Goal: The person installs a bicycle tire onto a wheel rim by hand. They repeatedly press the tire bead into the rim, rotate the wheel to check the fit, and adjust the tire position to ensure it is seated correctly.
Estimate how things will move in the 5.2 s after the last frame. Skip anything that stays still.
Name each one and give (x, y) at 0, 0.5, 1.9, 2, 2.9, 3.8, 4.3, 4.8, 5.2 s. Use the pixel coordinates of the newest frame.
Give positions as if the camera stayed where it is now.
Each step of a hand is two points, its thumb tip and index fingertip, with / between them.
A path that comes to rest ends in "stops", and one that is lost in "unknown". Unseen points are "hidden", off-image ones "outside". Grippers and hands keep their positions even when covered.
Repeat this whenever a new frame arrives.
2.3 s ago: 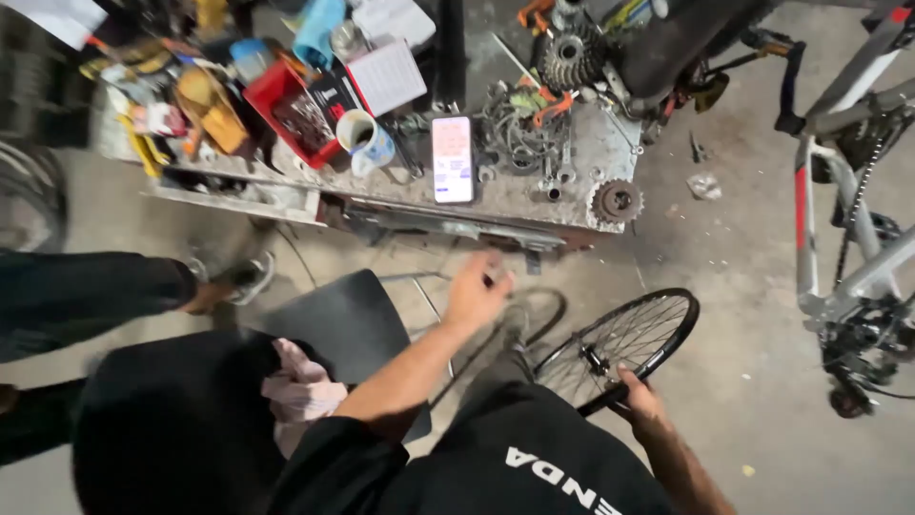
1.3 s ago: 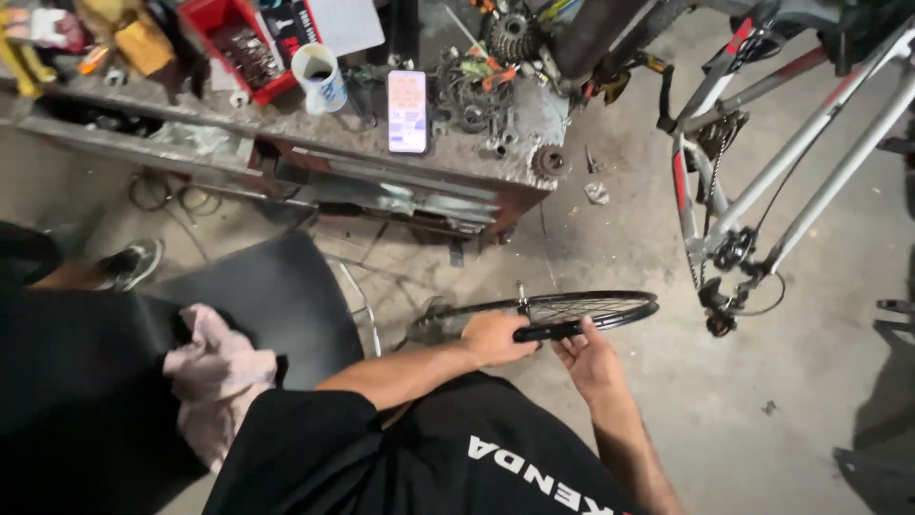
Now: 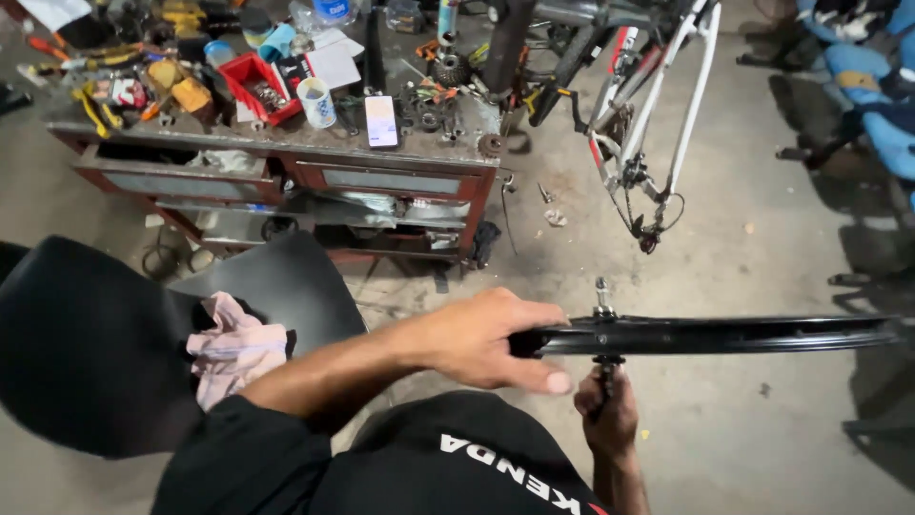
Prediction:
black spoked bicycle wheel: (629, 336) (549, 254) (591, 210) (594, 220) (595, 286) (564, 306) (535, 241) (524, 257) (516, 257)
roll of black tape: (427, 120) (427, 120) (427, 120) (427, 120) (427, 120) (427, 120) (427, 120) (424, 122) (474, 133)
left hand: (562, 384)/(559, 359) (490, 263)/(513, 202) (511, 116)/(519, 179) (519, 132)/(522, 189) (556, 252)/(542, 278) (480, 255)/(482, 251) (435, 145)/(431, 137) (427, 126)/(423, 130) (466, 142)/(464, 141)
right hand: (620, 365)/(597, 374) (590, 268)/(574, 290) (640, 215)/(620, 249) (641, 222)/(622, 257) (700, 372)/(697, 340) (606, 331)/(599, 323) (549, 263)/(554, 261) (526, 271)/(534, 277) (507, 286)/(513, 290)

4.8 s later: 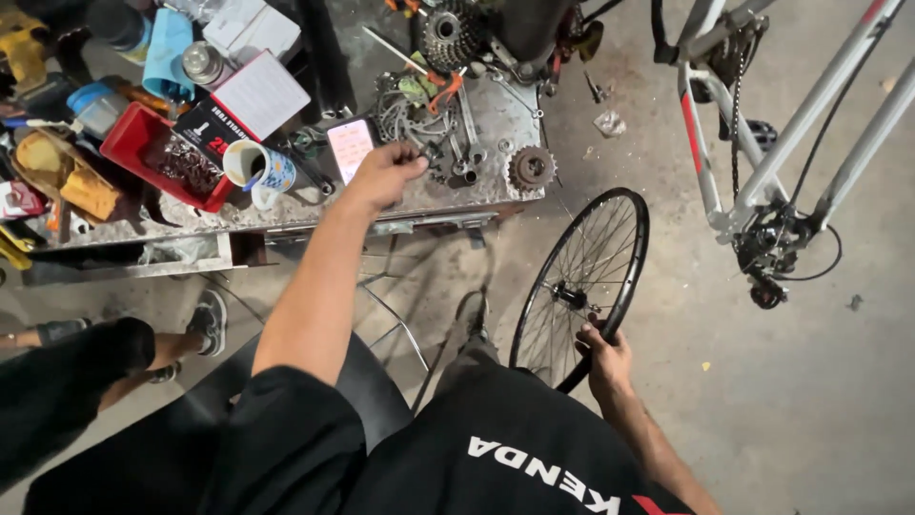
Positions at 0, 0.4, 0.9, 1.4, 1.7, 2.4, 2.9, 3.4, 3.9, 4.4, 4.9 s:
black spoked bicycle wheel: (576, 296) (567, 305) (574, 331) (583, 346) (586, 336) (564, 331) (550, 330) (551, 333) (565, 342) (562, 362) (559, 364)
roll of black tape: (416, 154) (498, 247) (545, 320) (576, 357) (587, 369) (537, 373) (557, 350) (558, 380) (552, 384) (542, 410) (547, 398)
left hand: (423, 160)/(417, 160) (487, 262)/(485, 252) (553, 337)/(547, 330) (583, 336)/(588, 348) (600, 350)/(597, 360) (547, 381)/(539, 388) (559, 333)/(570, 352) (569, 364)/(566, 376) (552, 379)/(556, 395) (556, 425)/(541, 409) (553, 418)/(547, 401)
right hand: (581, 323)/(591, 323) (559, 356)/(565, 349) (553, 413)/(556, 387) (566, 438)/(561, 411) (585, 432)/(576, 411) (582, 350)/(583, 349) (526, 421)/(525, 413) (605, 380)/(602, 367) (590, 365)/(585, 355) (568, 378)/(569, 374) (565, 404)/(565, 387)

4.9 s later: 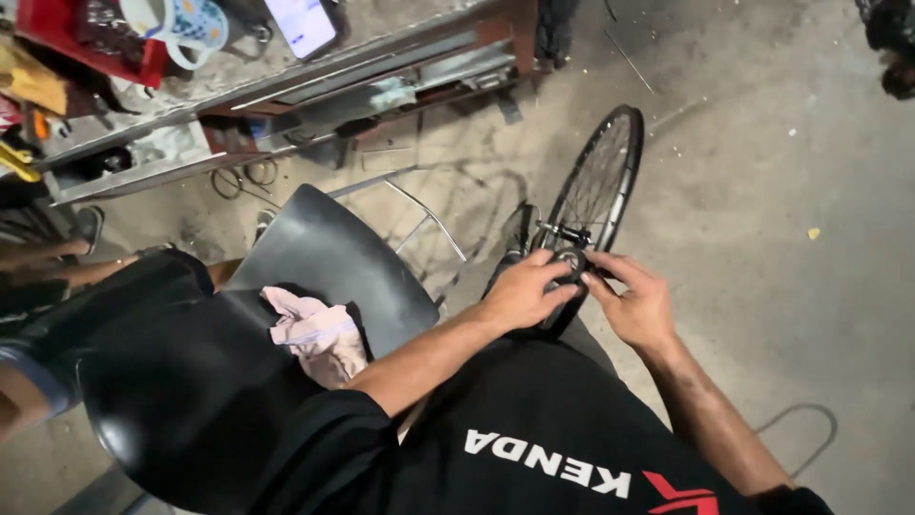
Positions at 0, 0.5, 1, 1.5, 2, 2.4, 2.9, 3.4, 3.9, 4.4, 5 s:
black spoked bicycle wheel: (583, 226) (580, 221) (580, 221) (588, 221) (593, 224) (592, 223) (595, 221) (602, 225) (597, 221) (602, 217) (594, 219)
roll of black tape: (568, 266) (569, 278) (561, 270) (549, 285) (565, 316) (566, 315) (564, 313) (564, 317) (565, 311) (590, 279) (564, 309)
left hand: (577, 290)/(573, 272) (577, 297)/(565, 283) (555, 284)/(556, 263) (558, 300)/(553, 263) (574, 328)/(575, 304) (580, 325)/(572, 303) (577, 318)/(571, 305) (576, 327)/(569, 308) (573, 324)/(566, 306) (598, 291)/(589, 265) (574, 317)/(572, 289)
right hand: (587, 270)/(588, 250) (590, 273)/(594, 258) (582, 271)/(588, 252) (648, 199)/(645, 195) (613, 220)/(615, 208) (608, 225)/(612, 212) (610, 222)/(613, 216) (613, 236)/(616, 216) (601, 236)/(603, 229) (601, 234)/(600, 233) (628, 158)/(617, 158)

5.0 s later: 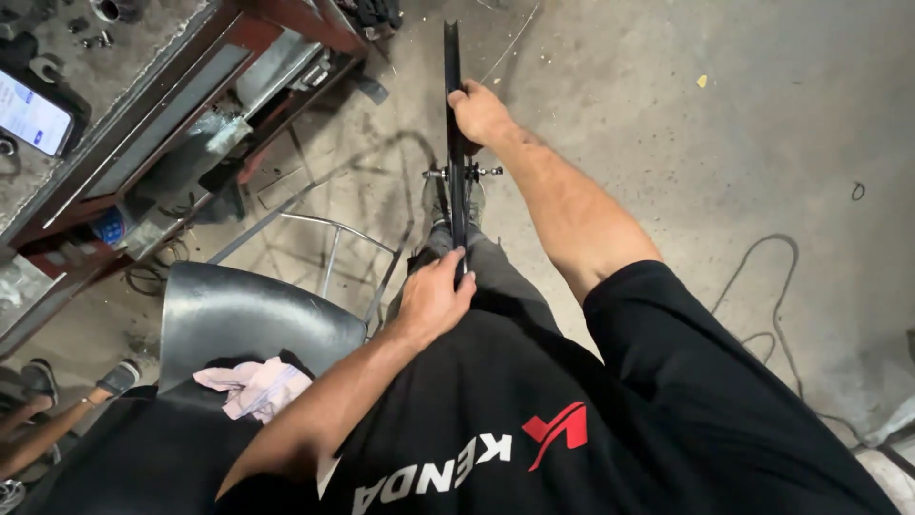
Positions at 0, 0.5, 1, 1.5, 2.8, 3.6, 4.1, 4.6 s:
black spoked bicycle wheel: (457, 169) (466, 160) (458, 153) (452, 151) (452, 154) (471, 158) (453, 150) (473, 147)
roll of black tape: (460, 270) (463, 255) (457, 239) (451, 258) (453, 261) (469, 179) (448, 263) (474, 157)
left hand: (470, 275)/(462, 248) (471, 265)/(461, 249) (469, 248)/(451, 211) (457, 261)/(457, 233) (459, 264)/(455, 235) (483, 191)/(457, 136) (455, 262)/(455, 235) (485, 167)/(478, 131)
right hand: (458, 95)/(454, 99) (467, 218)/(465, 211) (458, 58)/(449, 73) (446, 78)/(455, 77) (449, 67)/(484, 61) (474, 58)/(470, 89) (451, 80)/(480, 72) (487, 112)/(486, 102)

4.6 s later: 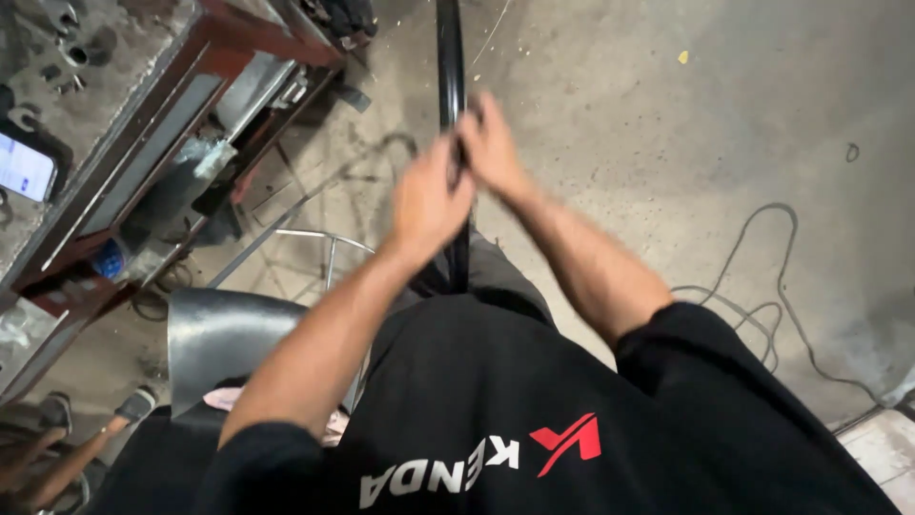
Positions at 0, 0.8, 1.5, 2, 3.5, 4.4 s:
black spoked bicycle wheel: (455, 152) (439, 155) (453, 156) (446, 158) (432, 161) (444, 158)
roll of black tape: (455, 163) (450, 266) (441, 147) (451, 263) (443, 264) (456, 269)
left hand: (466, 173)/(457, 137) (456, 264)/(450, 239) (454, 145)/(438, 128) (455, 265)/(451, 238) (447, 268)/(443, 240) (465, 269)/(452, 236)
right hand: (465, 116)/(463, 106) (435, 152)/(442, 133) (441, 67)/(432, 82) (433, 63)/(436, 84) (419, 118)/(429, 105) (430, 47)/(421, 53)

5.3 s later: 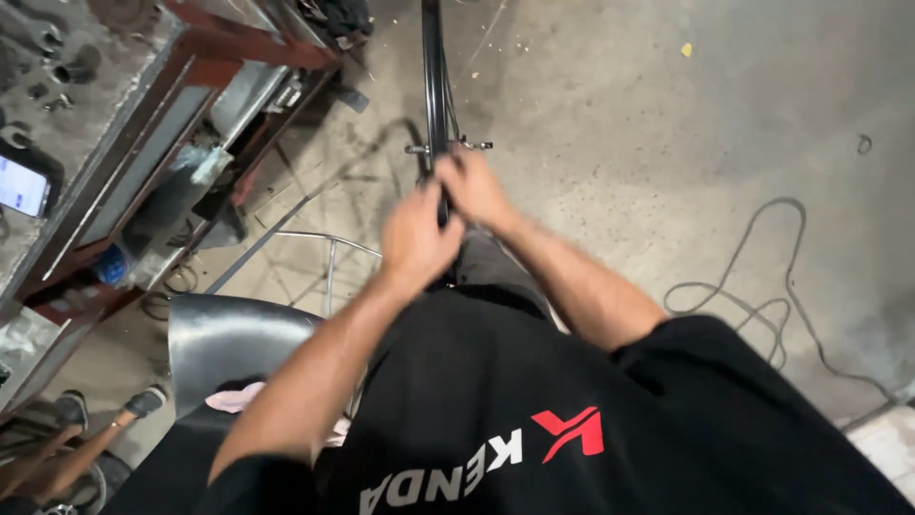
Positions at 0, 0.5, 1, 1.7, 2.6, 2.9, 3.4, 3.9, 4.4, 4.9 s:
black spoked bicycle wheel: (440, 146) (450, 160) (441, 154) (447, 173) (443, 168) (458, 172) (440, 162) (438, 178) (449, 181) (427, 170)
roll of black tape: (443, 209) (447, 284) (446, 269) (447, 290) (440, 272) hidden hidden hidden hidden hidden
left hand: (456, 216)/(440, 184) (456, 288)/(449, 255) (453, 270)/(449, 253) (456, 296)/(446, 259) (447, 274)/(443, 260) (480, 136)/(463, 101) (463, 255)/(455, 218) (453, 252)/(450, 259) (453, 241)/(447, 254) (434, 234)/(430, 232)
right hand: (435, 161)/(439, 164) (440, 52)/(447, 62) (446, 231)/(448, 209) (442, 55)/(439, 61) (439, 230)/(446, 225) (463, 63)/(470, 84) (449, 42)/(447, 53) (439, 61)/(446, 61) (453, 162)/(469, 156) (422, 188)/(421, 189)

